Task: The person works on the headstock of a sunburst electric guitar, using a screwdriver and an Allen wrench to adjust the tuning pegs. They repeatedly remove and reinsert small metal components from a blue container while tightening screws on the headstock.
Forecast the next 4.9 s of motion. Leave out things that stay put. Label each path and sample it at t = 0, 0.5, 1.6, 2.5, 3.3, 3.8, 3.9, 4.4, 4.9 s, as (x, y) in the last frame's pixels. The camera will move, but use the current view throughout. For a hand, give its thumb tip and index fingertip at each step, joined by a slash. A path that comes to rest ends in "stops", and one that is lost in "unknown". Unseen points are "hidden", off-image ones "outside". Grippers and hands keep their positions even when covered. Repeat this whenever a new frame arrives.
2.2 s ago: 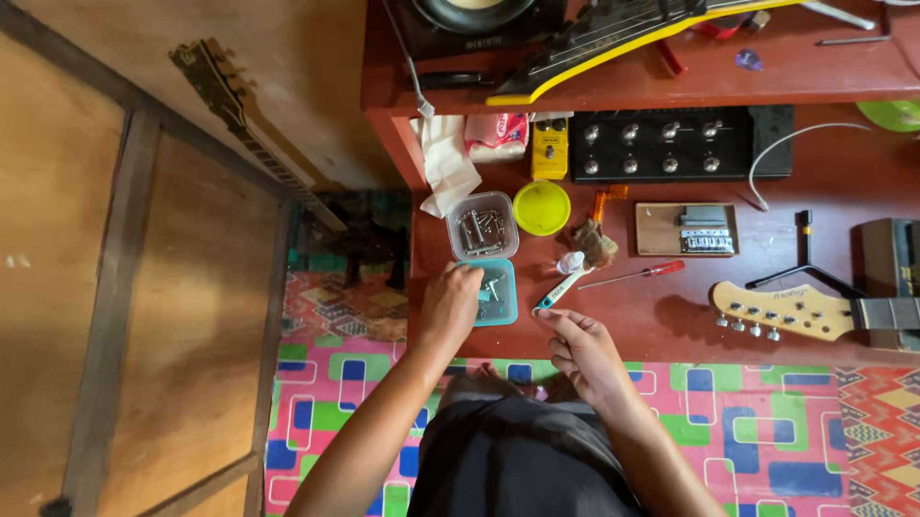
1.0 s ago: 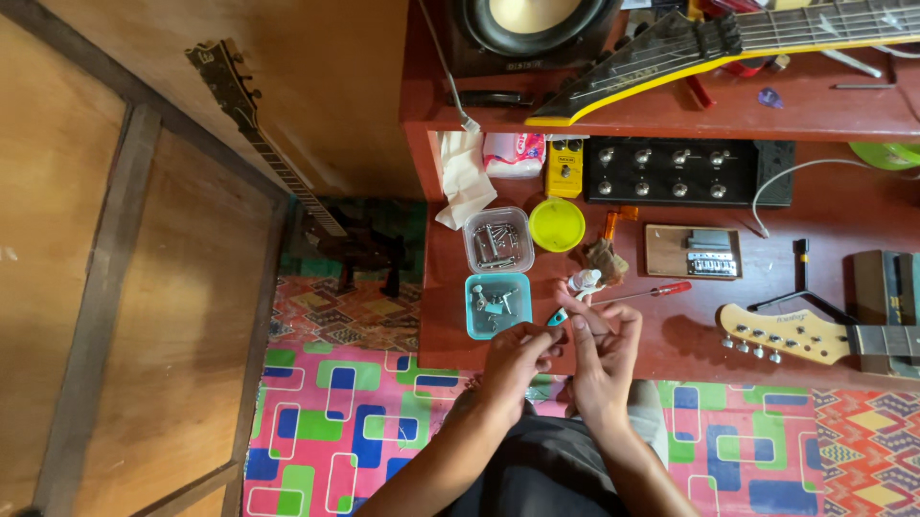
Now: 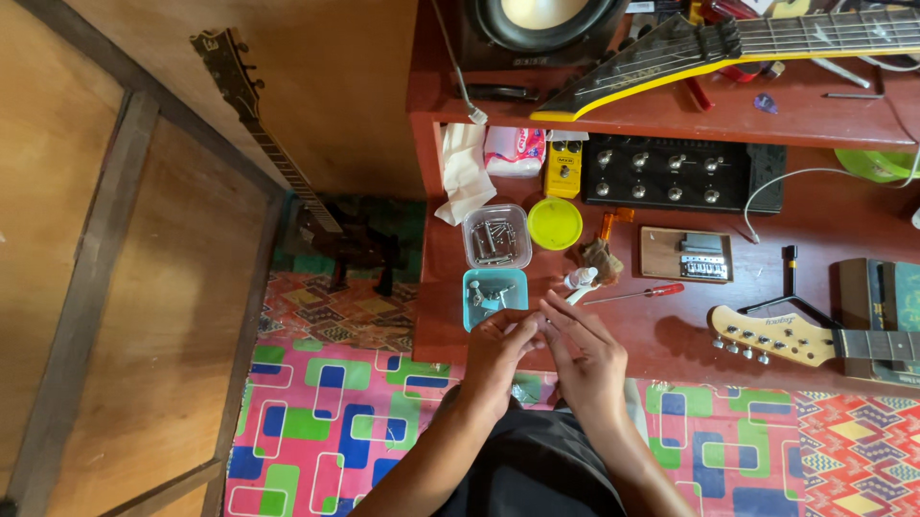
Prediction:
black Y-shaped socket wrench: (791, 297) (791, 297) (791, 297) (791, 297) (791, 297) (778, 287) (773, 288) (876, 263) (809, 328)
small metal tuner bushing: (546, 320) (549, 324) (545, 365) (511, 323) (585, 341) hidden hidden hidden hidden
left hand: (539, 319)/(542, 319) (534, 332)/(538, 323) (537, 375)/(531, 365) (510, 326)/(507, 318) (562, 339)/(565, 334) (763, 346)/(748, 321) (763, 348)/(742, 321) (761, 358)/(738, 324) (756, 354)/(739, 319)
right hand: (541, 328)/(539, 305) (557, 334)/(555, 312) (544, 377)/(553, 368) (519, 331)/(510, 320) (584, 345)/(595, 346) (776, 309)/(771, 276) (792, 288)/(779, 277) (887, 275)/(868, 258) (829, 346)/(825, 343)

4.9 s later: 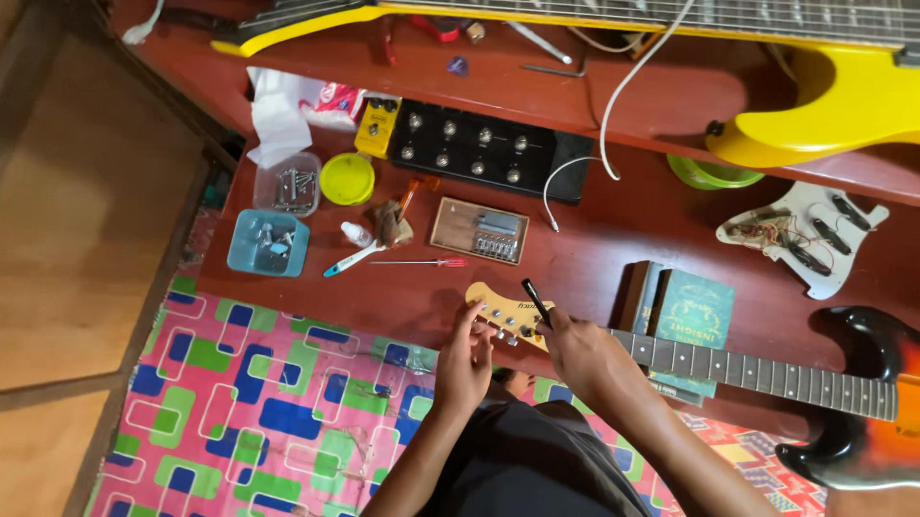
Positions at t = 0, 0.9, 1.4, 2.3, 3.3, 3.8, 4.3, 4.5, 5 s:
black Y-shaped socket wrench: (549, 319) (563, 331) (542, 329) (566, 327) (552, 330) (508, 313) (535, 317) (546, 319) (535, 315)
left hand: (486, 335)/(480, 299) (521, 330)/(508, 366) (562, 378)/(560, 376) (505, 326)/(521, 286) (496, 236)/(511, 290) (533, 373)/(537, 384) (513, 341)/(514, 334) (520, 342)/(537, 324) (521, 329)/(522, 321)
right hand: (549, 337)/(555, 335) (591, 276)/(576, 278) (533, 335)/(548, 328) (584, 275)/(569, 269) (582, 338)/(580, 344) (488, 316)/(507, 311) (514, 377)/(513, 353) (520, 367)/(509, 357) (527, 351)/(539, 333)

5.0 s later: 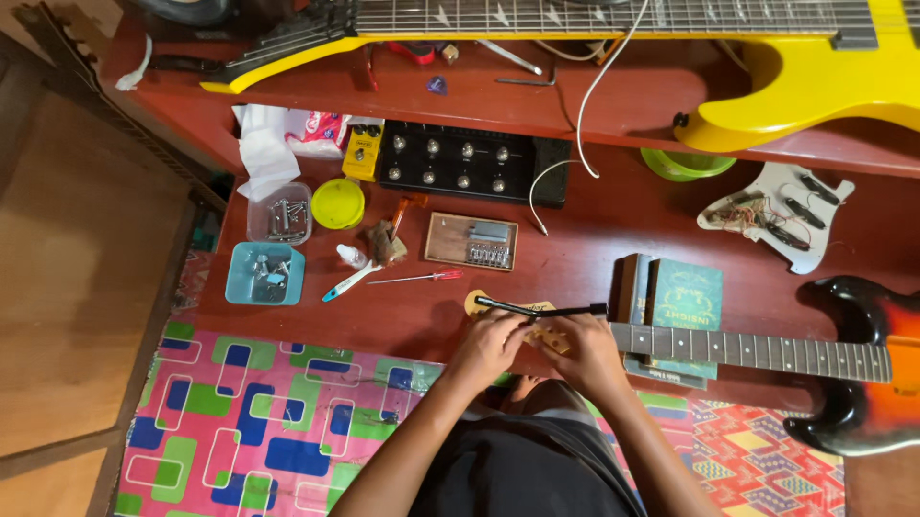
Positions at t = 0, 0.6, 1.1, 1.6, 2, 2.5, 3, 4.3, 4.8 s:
black Y-shaped socket wrench: (538, 313) (454, 299) (541, 310) (685, 315) (737, 345) (720, 340) (715, 332) hidden (541, 323)
sunburst electric guitar: (776, 352) (776, 352) (776, 352) (776, 352) (776, 352) (811, 353) (804, 349) (763, 343) (763, 343)
stack of books with teal cover: (676, 312) (676, 312) (676, 312) (676, 312) (676, 312) (680, 309) (638, 301) (598, 293) (598, 293)
left hand: (526, 328)/(526, 320) (472, 314)/(467, 313) (541, 323)/(536, 319) (559, 385)/(540, 396) (687, 415)/(620, 351) (712, 373)/(639, 352) (678, 356)/(605, 345) (508, 248)/(527, 285) (498, 271)/(508, 320)
right hand: (534, 349)/(543, 331) (527, 335)/(529, 331) (562, 329)/(550, 291) (669, 338)/(677, 323) (720, 370)/(705, 317) (718, 369)/(727, 331) (714, 365)/(713, 316) (546, 331)/(552, 332) (591, 304)/(570, 309)

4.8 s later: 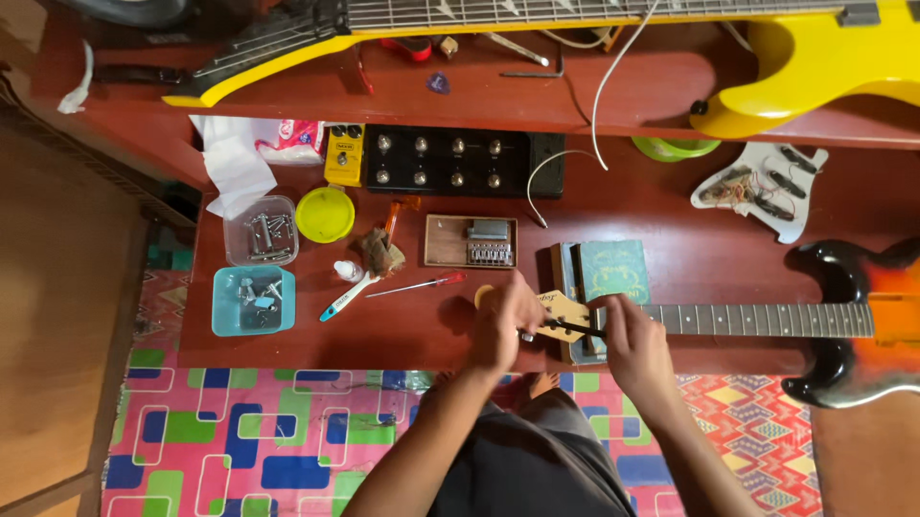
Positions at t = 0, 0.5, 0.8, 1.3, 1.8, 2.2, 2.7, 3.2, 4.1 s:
black Y-shaped socket wrench: (563, 326) (569, 323) (559, 316) (568, 318) (559, 301) (574, 320) (575, 317) (561, 317) (549, 290)
left hand: (517, 279)/(531, 328) (624, 378)/(627, 375) (597, 345)/(608, 326) (539, 275)/(556, 278) (571, 308)/(559, 264) (576, 273)/(582, 278) (593, 348)/(588, 371) (602, 333)/(619, 313) (573, 313)/(562, 319)
right hand: (611, 301)/(588, 307) (540, 260)/(541, 258) (615, 332)/(577, 327) (613, 322)/(600, 320) (550, 268)/(551, 262) (589, 343)/(574, 327) (569, 254)/(572, 278) (604, 324)/(592, 327) (529, 272)/(537, 273)

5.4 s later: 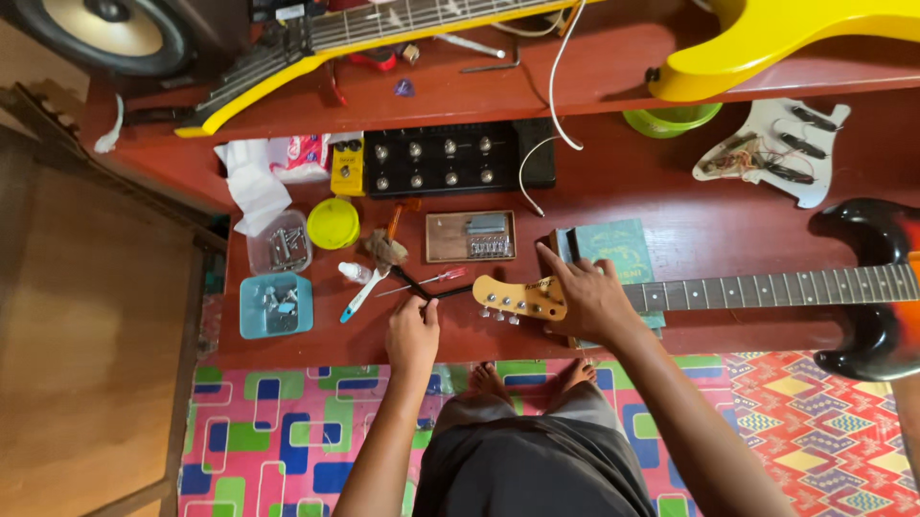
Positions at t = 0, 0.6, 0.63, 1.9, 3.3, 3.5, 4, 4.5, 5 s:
left hand: (432, 303)/(427, 308) (451, 303)/(428, 292) (460, 306)/(440, 296) (537, 322)/(537, 330) stops
right hand: (552, 334)/(541, 247) (539, 333)/(520, 271) (539, 331)/(520, 272) (544, 327)/(541, 303) (540, 323)/(536, 299) (537, 319)/(530, 300) (531, 321)/(540, 296) (538, 319)/(541, 302) (528, 320)/(540, 313)

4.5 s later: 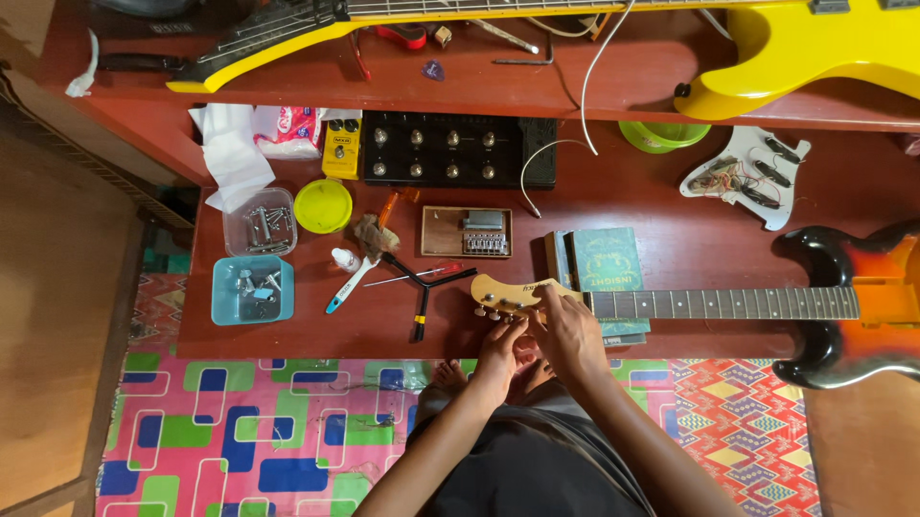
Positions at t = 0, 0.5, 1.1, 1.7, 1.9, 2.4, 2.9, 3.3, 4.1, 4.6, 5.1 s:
chrome tuning peg: hidden hidden hidden hidden hidden hidden hidden hidden (518, 326) (528, 368) (313, 322)
small metal tuner bushing: hidden hidden hidden hidden hidden hidden hidden hidden (550, 307) (553, 301) (379, 305)
left hand: (531, 316)/(528, 326) (531, 316)/(527, 325) (533, 313)/(528, 324) (531, 317)/(529, 329) (532, 318)/(530, 331) (531, 316)/(531, 329) (531, 318)/(528, 329) (531, 316)/(529, 327) (515, 333)/(514, 336) (524, 377)/(527, 383) (299, 322)/(309, 320)
right hand: (535, 318)/(539, 302) (525, 319)/(537, 313) (529, 323)/(531, 309) (531, 321)/(533, 307) (529, 319)/(543, 314) (531, 319)/(534, 306) (539, 320)/(535, 301) (539, 317)/(535, 296) (550, 314)/(565, 290) (554, 306)/(567, 287) (380, 307)/(402, 291)

